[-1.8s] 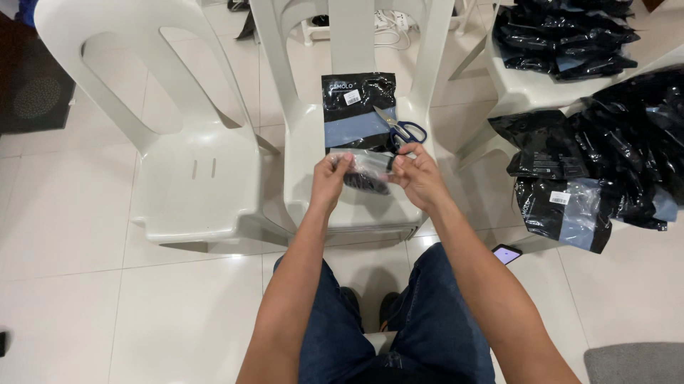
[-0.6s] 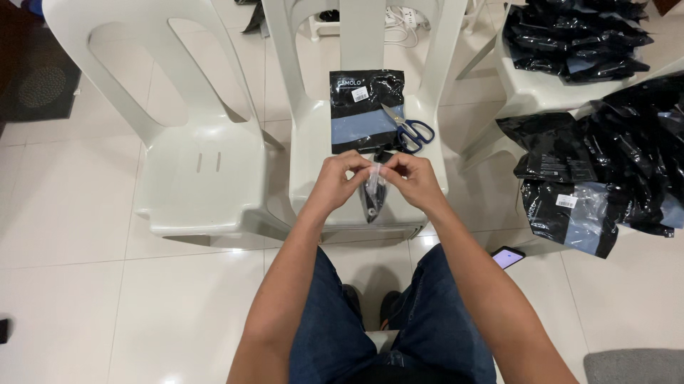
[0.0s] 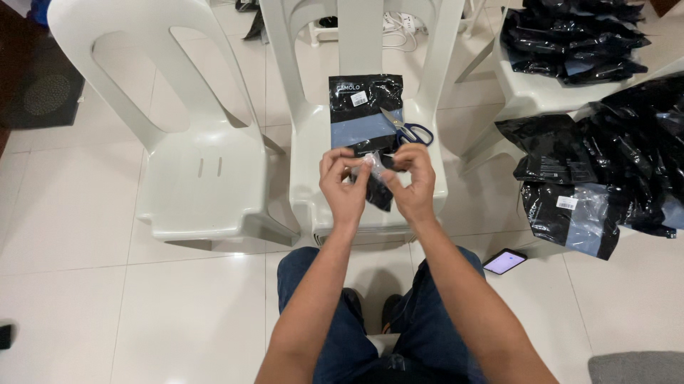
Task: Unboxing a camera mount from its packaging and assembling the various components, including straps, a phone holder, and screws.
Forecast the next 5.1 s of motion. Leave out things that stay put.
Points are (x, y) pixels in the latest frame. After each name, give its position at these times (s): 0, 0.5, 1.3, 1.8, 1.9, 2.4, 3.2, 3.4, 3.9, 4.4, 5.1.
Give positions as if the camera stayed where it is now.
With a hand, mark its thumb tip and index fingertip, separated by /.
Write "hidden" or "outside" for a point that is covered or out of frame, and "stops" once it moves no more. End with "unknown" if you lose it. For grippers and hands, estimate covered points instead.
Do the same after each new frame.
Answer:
clear plastic bag: (376, 179) (353, 193) (365, 178) (371, 179) (371, 180) (381, 178) (370, 179) (367, 175) (367, 177) (370, 149) (373, 164)
black elastic head strap mount: (378, 194) (347, 207) (361, 188) (374, 196) (373, 198) (381, 196) (370, 198) (365, 198) (363, 192) (351, 154) (372, 167)
left hand: (370, 162)/(364, 162) (365, 174)/(363, 163) (373, 158)/(365, 167) (369, 170)/(368, 170) (369, 171)/(370, 169) (377, 180)/(378, 175) (379, 183)/(365, 167) (377, 180)/(364, 172) (354, 166)/(355, 163) (317, 144)/(320, 145) (377, 143)/(372, 156)
right hand: (382, 168)/(395, 158) (393, 150)/(389, 149) (380, 172)/(377, 178) (373, 177)/(373, 172) (378, 174)/(377, 170) (379, 164)/(382, 164) (373, 172)/(374, 172) (375, 171)/(375, 174) (383, 170)/(384, 169) (372, 158)/(377, 123) (390, 159)/(380, 156)

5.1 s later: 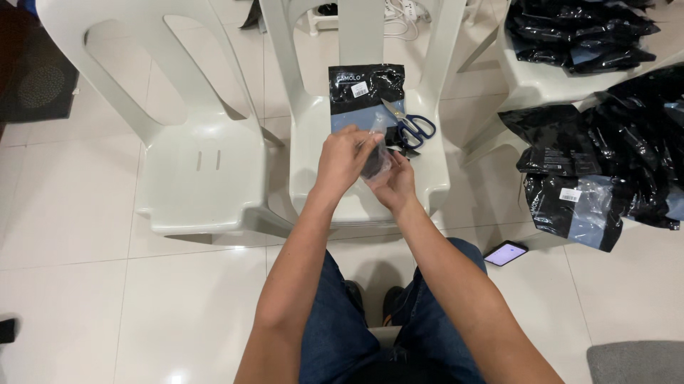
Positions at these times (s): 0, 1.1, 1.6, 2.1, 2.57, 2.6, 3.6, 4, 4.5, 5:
clear plastic bag: (375, 158) (345, 153) (369, 153) (373, 134) (357, 118) (355, 118) (333, 149) (354, 158) (470, 107) hidden
black elastic head strap mount: (374, 161) (351, 157) (384, 140) (386, 146) (387, 162) (390, 160) (339, 133) (349, 151) (353, 148) (339, 152)
small black mount screw piece: hidden hidden hidden hidden hidden hidden (394, 172) (376, 165) stops
left hand: (379, 136)/(375, 150) (330, 125)/(326, 141) (373, 138)/(363, 144) (384, 112)/(366, 102) (354, 90)/(348, 85) (346, 89)/(339, 85) (321, 127)/(326, 127) (339, 131)/(341, 132) (351, 143)/(342, 127) (326, 141)/(333, 137)
right hand: (392, 152)/(382, 149) (372, 159)/(374, 140) (399, 138)/(385, 136) (397, 143)/(374, 140) (398, 139)/(386, 145) (400, 136)/(388, 143) (393, 153)/(390, 156) (387, 148)/(384, 150) (484, 119)/(485, 119) (390, 129)/(378, 113)

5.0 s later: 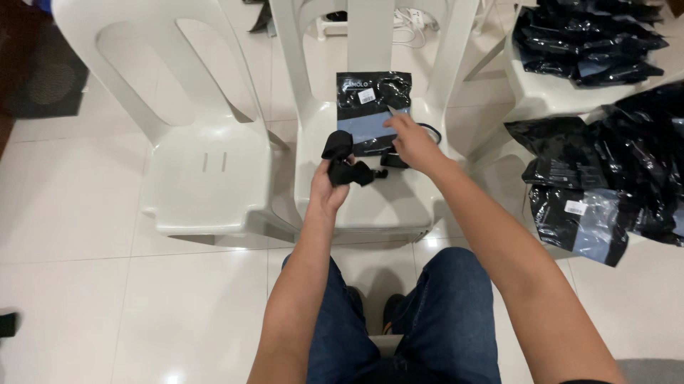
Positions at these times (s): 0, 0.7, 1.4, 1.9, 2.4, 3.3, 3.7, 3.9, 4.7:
black elastic head strap mount: (345, 161) (378, 136) (402, 175) (378, 165) (391, 138) (381, 140) (378, 139) (388, 127) (383, 150)
left hand: (332, 150)/(340, 146) (375, 150)/(360, 122) (390, 184)/(385, 177) (357, 128)/(354, 124) (377, 126)/(356, 140) (359, 140)/(346, 156) (315, 156)/(331, 114) (385, 163)/(376, 128) (385, 137)/(373, 120)
right hand: (397, 140)/(386, 124) (393, 133)/(397, 123) (437, 146)/(425, 153) (382, 206)/(394, 186) (405, 141)/(432, 75) (414, 102)/(402, 71) (397, 104)/(386, 77) (404, 84)/(394, 58) (380, 156)/(364, 105)

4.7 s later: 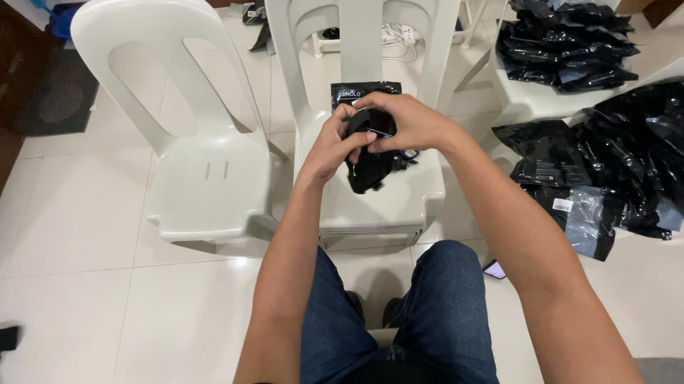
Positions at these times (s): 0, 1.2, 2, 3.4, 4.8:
black elastic head strap mount: (371, 147) (366, 144) (362, 165) (346, 136) (357, 128)
left hand: (373, 135)/(362, 121) (354, 134)/(362, 136) (351, 161)/(343, 150) (311, 109)/(309, 102) (315, 113)/(310, 124)
right hand: (369, 152)/(352, 106) (367, 157)/(375, 144) (385, 151)/(387, 144) (374, 158)/(381, 141) (362, 154)/(390, 113)

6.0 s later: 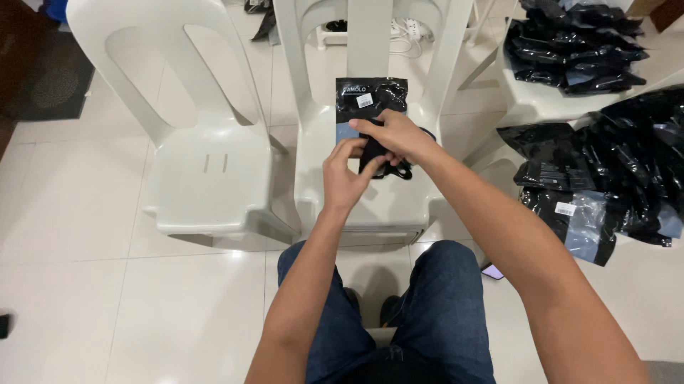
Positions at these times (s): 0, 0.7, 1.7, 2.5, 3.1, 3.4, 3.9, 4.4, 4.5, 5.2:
black elastic head strap mount: (379, 153) (375, 172) (379, 156) (380, 153) (389, 131) (375, 130) (364, 144) (361, 154) (364, 167) (379, 165)
left hand: (383, 158)/(368, 142) (386, 147)/(376, 157) (395, 135)/(385, 139) (385, 189)/(376, 165) (353, 115)/(355, 106) (353, 111)/(363, 86) (342, 129)/(358, 105) (325, 140)/(356, 124) (338, 129)/(358, 150) (379, 175)/(368, 157)
right hand: (350, 124)/(376, 129) (376, 167)/(375, 135) (400, 133)/(399, 106) (389, 143)/(386, 110) (419, 131)/(417, 92) (396, 130)/(395, 112) (392, 155)/(405, 117) (401, 129)/(396, 115) (398, 132)/(395, 111) (390, 146)/(391, 104)

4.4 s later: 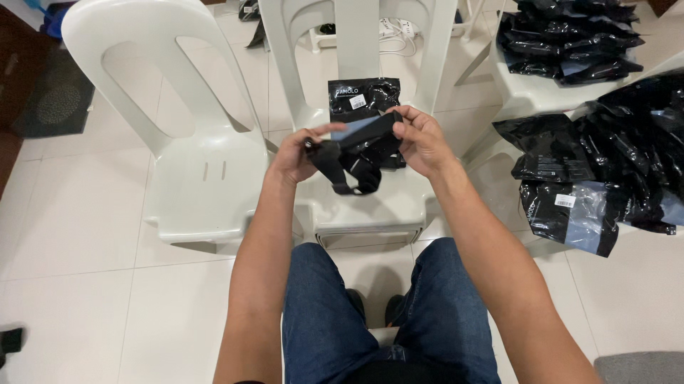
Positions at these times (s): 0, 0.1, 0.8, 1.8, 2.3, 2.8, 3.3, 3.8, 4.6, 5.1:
black elastic head strap mount: (353, 153) (356, 166) (369, 163) (371, 142) (369, 120) (368, 121) (374, 117) (365, 129) (340, 137) (375, 150)
left hand: (316, 140)/(346, 124) (328, 129)/(350, 149) (371, 173)/(360, 155) (383, 128)/(371, 127) (363, 104)/(353, 109) (381, 117)/(375, 104) (360, 137)/(338, 96) (345, 140)/(330, 128) (320, 106)/(303, 112) (340, 132)/(338, 122)
right hand: (390, 127)/(385, 112) (387, 130)/(384, 109) (379, 143)/(378, 102) (387, 140)/(401, 150) (407, 126)/(412, 135) (375, 128)/(395, 90) (404, 97)/(399, 111) (390, 112)/(382, 123) (383, 167)/(380, 162) (417, 143)/(412, 139)

